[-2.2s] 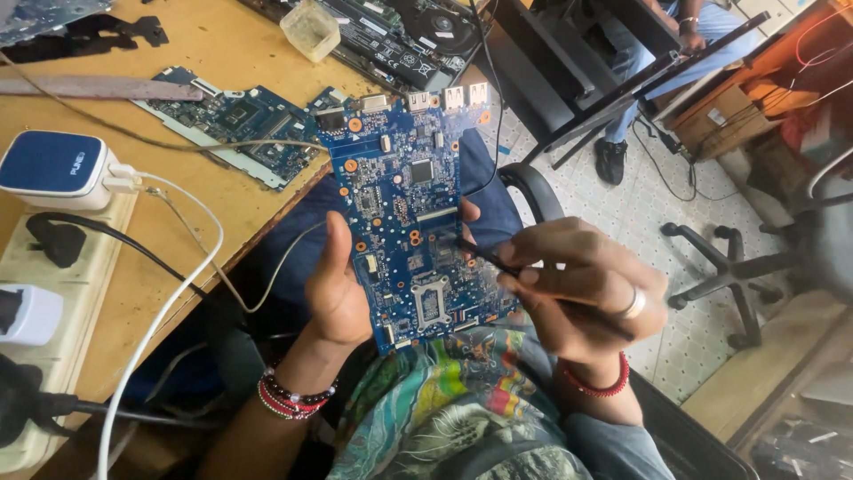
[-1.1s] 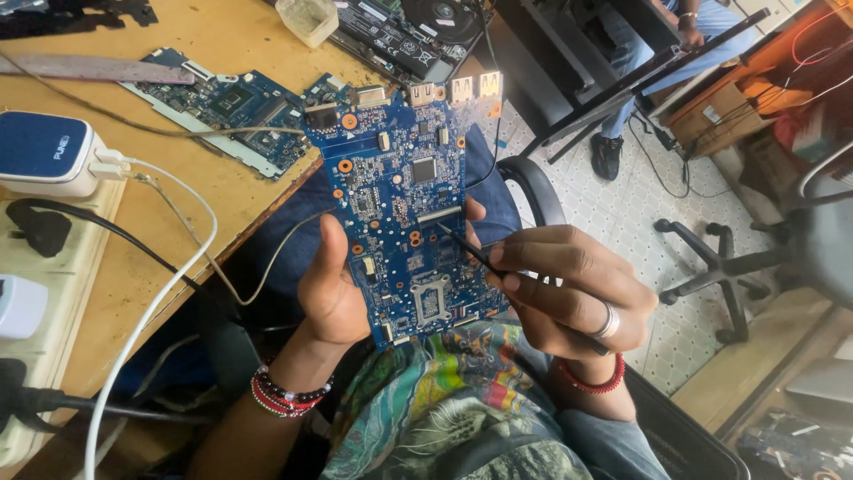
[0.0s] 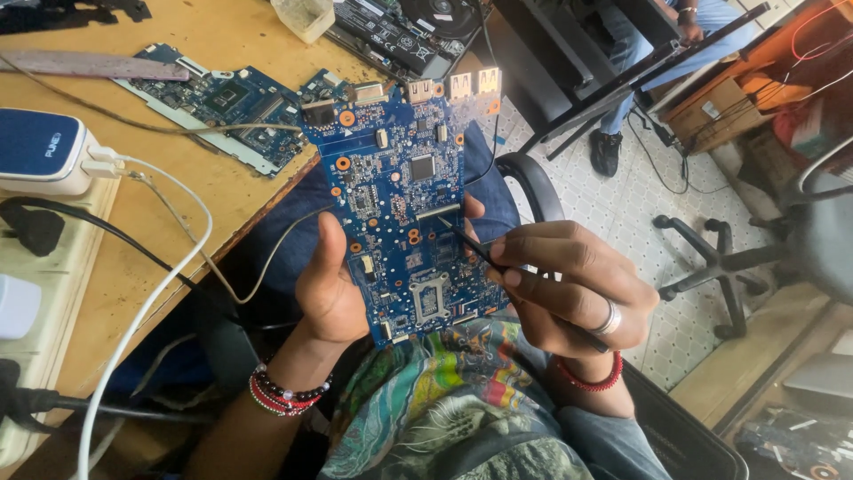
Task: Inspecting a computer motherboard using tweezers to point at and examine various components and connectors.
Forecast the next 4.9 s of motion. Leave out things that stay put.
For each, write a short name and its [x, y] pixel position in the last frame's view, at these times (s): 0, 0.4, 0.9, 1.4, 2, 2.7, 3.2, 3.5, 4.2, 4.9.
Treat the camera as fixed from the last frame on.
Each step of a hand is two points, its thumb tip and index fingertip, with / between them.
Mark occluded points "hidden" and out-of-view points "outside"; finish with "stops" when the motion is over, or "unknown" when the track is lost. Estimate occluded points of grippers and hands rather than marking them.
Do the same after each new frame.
blue laptop motherboard with USB ports: [413, 219] [413, 219] [413, 220] [413, 219] [414, 220] [419, 222] [428, 228] [429, 228] [425, 221] [407, 216]
black tweezers: [520, 283] [520, 281] [520, 282] [522, 280] [523, 279] [530, 276] [553, 265] [553, 264] [537, 258] [506, 245]
left hand: [326, 217]/[469, 205] [325, 218]/[466, 202] [326, 217]/[468, 205] [327, 217]/[467, 203] [327, 217]/[463, 201] [335, 219]/[466, 201] [347, 222]/[468, 203] [347, 214]/[468, 202] [347, 182]/[461, 192] [326, 172]/[437, 175]
right hand: [503, 275]/[511, 286] [505, 268]/[512, 280] [507, 268]/[514, 283] [501, 265]/[512, 282] [503, 264]/[518, 279] [504, 261]/[525, 276] [518, 260]/[545, 270] [519, 258]/[543, 268] [507, 245]/[526, 259] [467, 239]/[491, 245]

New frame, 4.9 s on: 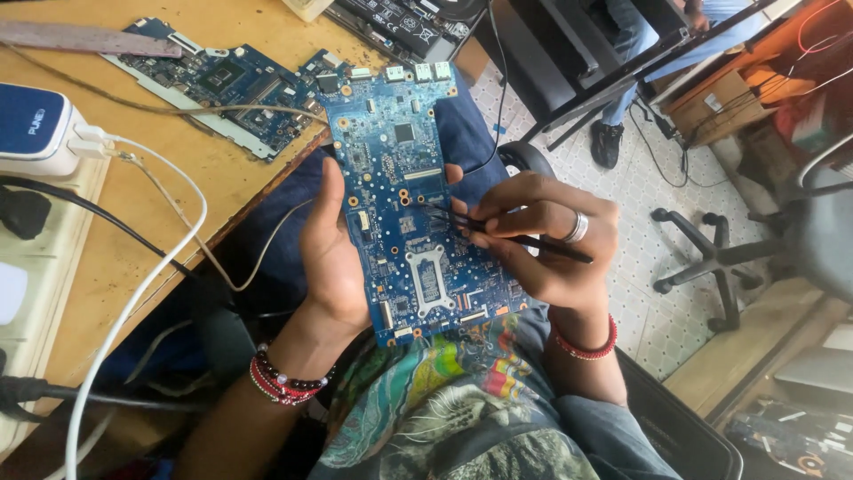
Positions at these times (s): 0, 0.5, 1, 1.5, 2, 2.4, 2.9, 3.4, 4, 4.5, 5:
blue laptop motherboard with USB ports: [412, 205] [407, 201] [411, 204] [404, 201] [400, 198] [399, 198] [404, 200] [409, 202] [409, 202] [426, 216] [441, 242]
black tweezers: [514, 237] [519, 222] [517, 205] [520, 216] [519, 221] [519, 220] [542, 197] [552, 189] [555, 191] [549, 209] [560, 220]
thin connector latch strip: hidden hidden hidden hidden hidden hidden [452, 203] [486, 199] [494, 206] [442, 192] [458, 220]
left hand: [328, 158]/[444, 164] [321, 158]/[445, 164] [324, 160]/[436, 156] [314, 159]/[431, 156] [310, 155]/[422, 149] [312, 157]/[424, 150] [319, 159]/[438, 164] [324, 160]/[431, 158] [326, 162]/[427, 155] [364, 171]/[462, 187] [430, 213]/[454, 194]
right hand: [474, 230]/[499, 237] [484, 233]/[507, 222] [487, 223]/[508, 205] [484, 229]/[511, 221] [480, 228]/[506, 226] [483, 224]/[505, 224] [528, 202]/[550, 193] [547, 193]/[561, 184] [553, 199]/[566, 189] [507, 214]/[534, 214] [514, 227]/[544, 227]

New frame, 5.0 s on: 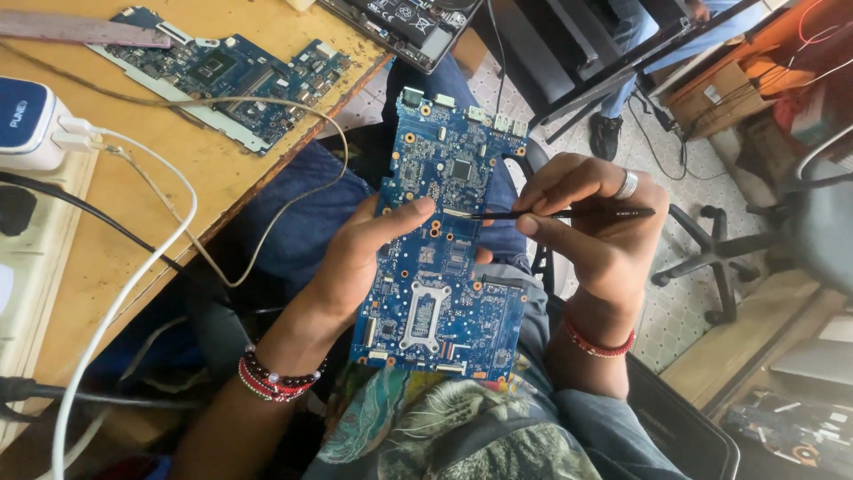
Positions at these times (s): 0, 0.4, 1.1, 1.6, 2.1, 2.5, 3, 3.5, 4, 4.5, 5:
black tweezers: [561, 213] [559, 214] [559, 217] [560, 216] [560, 220] [548, 237] [546, 239] [545, 238] [551, 229] [553, 224] [555, 223]
left hand: [428, 206]/[452, 187] [436, 211]/[469, 190] [431, 205]/[450, 183] [432, 202]/[473, 207] [430, 201]/[482, 200] [423, 193]/[456, 199] [424, 195]/[468, 196] [425, 194]/[475, 199] [414, 197]/[431, 188] [422, 195]/[452, 192] [419, 199]/[440, 190]
right hand: [514, 221]/[544, 221] [511, 219]/[541, 221] [509, 219]/[540, 223] [509, 219]/[541, 222] [509, 223]/[540, 227] [492, 230]/[519, 239] [496, 223]/[518, 243] [498, 222]/[517, 243] [497, 219]/[525, 230] stops

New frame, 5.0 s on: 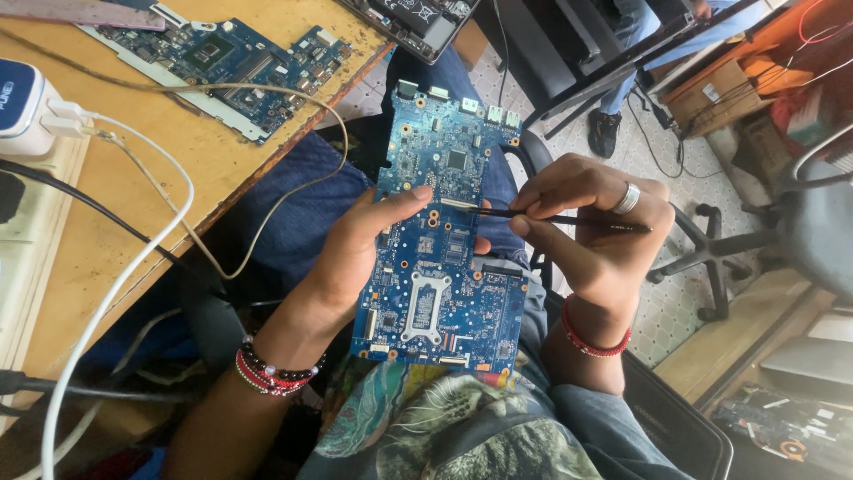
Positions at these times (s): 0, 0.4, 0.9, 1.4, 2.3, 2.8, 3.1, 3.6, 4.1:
black tweezers: [562, 220] [562, 215] [562, 217] [561, 215] [557, 192] [556, 186] [554, 180] stops
left hand: [424, 193]/[444, 184] [428, 190]/[467, 204] [425, 191]/[452, 185] [429, 189]/[474, 190] [429, 194]/[483, 204] [431, 193]/[486, 202] [432, 193]/[483, 202] [429, 192]/[485, 209] [430, 193]/[485, 202]
right hand: [506, 214]/[535, 222] [507, 209]/[535, 217] [508, 212]/[534, 218] [506, 210]/[535, 217] [512, 201]/[544, 196] [516, 195]/[541, 188] stops

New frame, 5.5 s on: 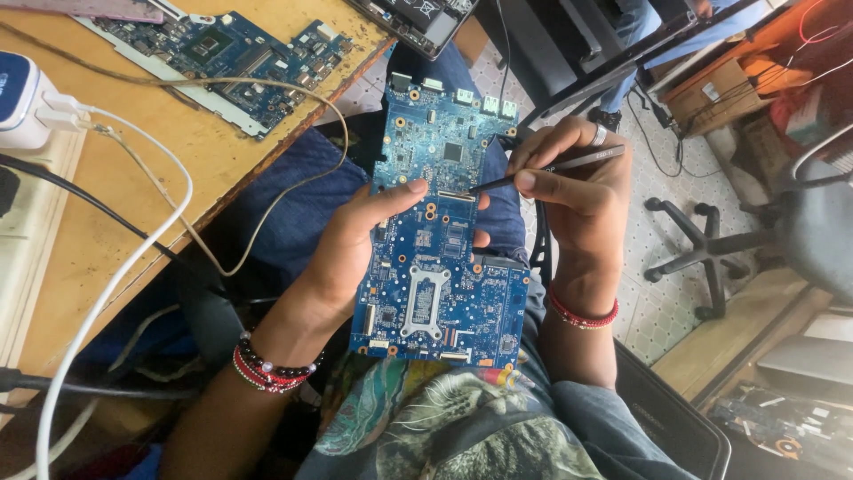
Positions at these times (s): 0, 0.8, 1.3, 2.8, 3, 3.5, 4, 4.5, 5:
blue laptop motherboard with USB ports: [435, 221] [435, 221] [434, 221] [403, 191] [403, 191] [408, 193] [406, 192] [418, 196] [420, 197]
black tweezers: [550, 169] [551, 169] [549, 175] [526, 235] [528, 235] [503, 228] [517, 230] [531, 208] [530, 208]
left hand: [425, 187]/[485, 202] [429, 187]/[485, 201] [438, 198]/[470, 188] [367, 153]/[435, 150] [368, 152]/[436, 147] [370, 152]/[444, 156] [371, 155]/[443, 155] [387, 161]/[443, 152] [386, 163]/[439, 151]
right hand: [515, 181]/[540, 172] [515, 183]/[542, 174] [508, 186]/[540, 181] [481, 251]/[511, 249] [483, 251]/[513, 247] [471, 212]/[485, 231] [472, 221]/[502, 225] [488, 211]/[517, 210] [485, 208]/[515, 211]

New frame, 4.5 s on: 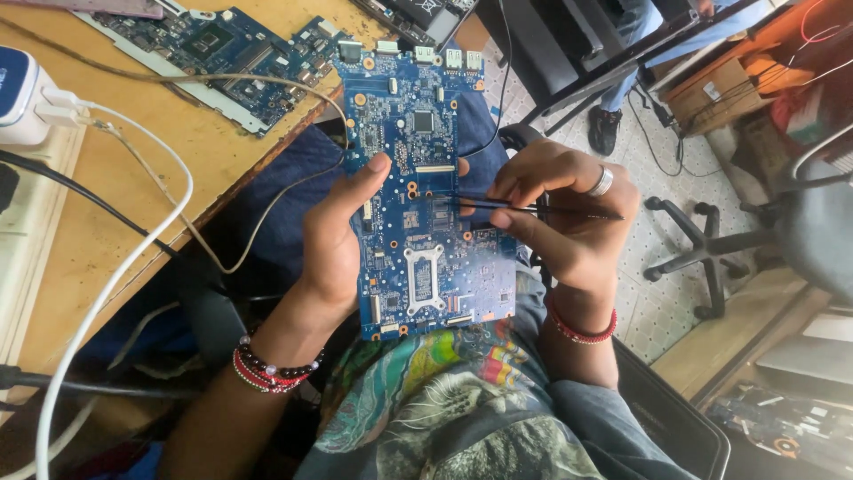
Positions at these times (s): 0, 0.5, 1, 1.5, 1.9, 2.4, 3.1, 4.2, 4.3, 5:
blue laptop motherboard with USB ports: [420, 195] [422, 196] [422, 197] [420, 196] [420, 196] [419, 195] [418, 195] [446, 204] stops
black tweezers: [533, 208] [532, 208] [547, 230] [547, 259] [555, 258] [558, 259] [562, 263] [565, 218] [565, 215] [568, 186]
thin connector latch strip: hidden hidden hidden hidden [449, 250] [449, 252] [454, 254] hidden hidden [459, 185]
left hand: [389, 160]/[445, 151] [389, 162]/[442, 150] [387, 162]/[430, 152] [388, 161]/[448, 154] [387, 160]/[448, 153] [386, 160]/[447, 154] [385, 161]/[446, 155] [412, 174]/[411, 185] [411, 175]/[424, 140] [421, 181]/[439, 132]
right hand: [490, 211]/[519, 209] [487, 208]/[517, 211] [502, 238]/[534, 244] [540, 259]/[552, 266] [534, 258]/[562, 262] [528, 261]/[562, 269] [532, 260]/[563, 274] [531, 222]/[564, 226] [528, 216]/[562, 219] [536, 190]/[569, 186]

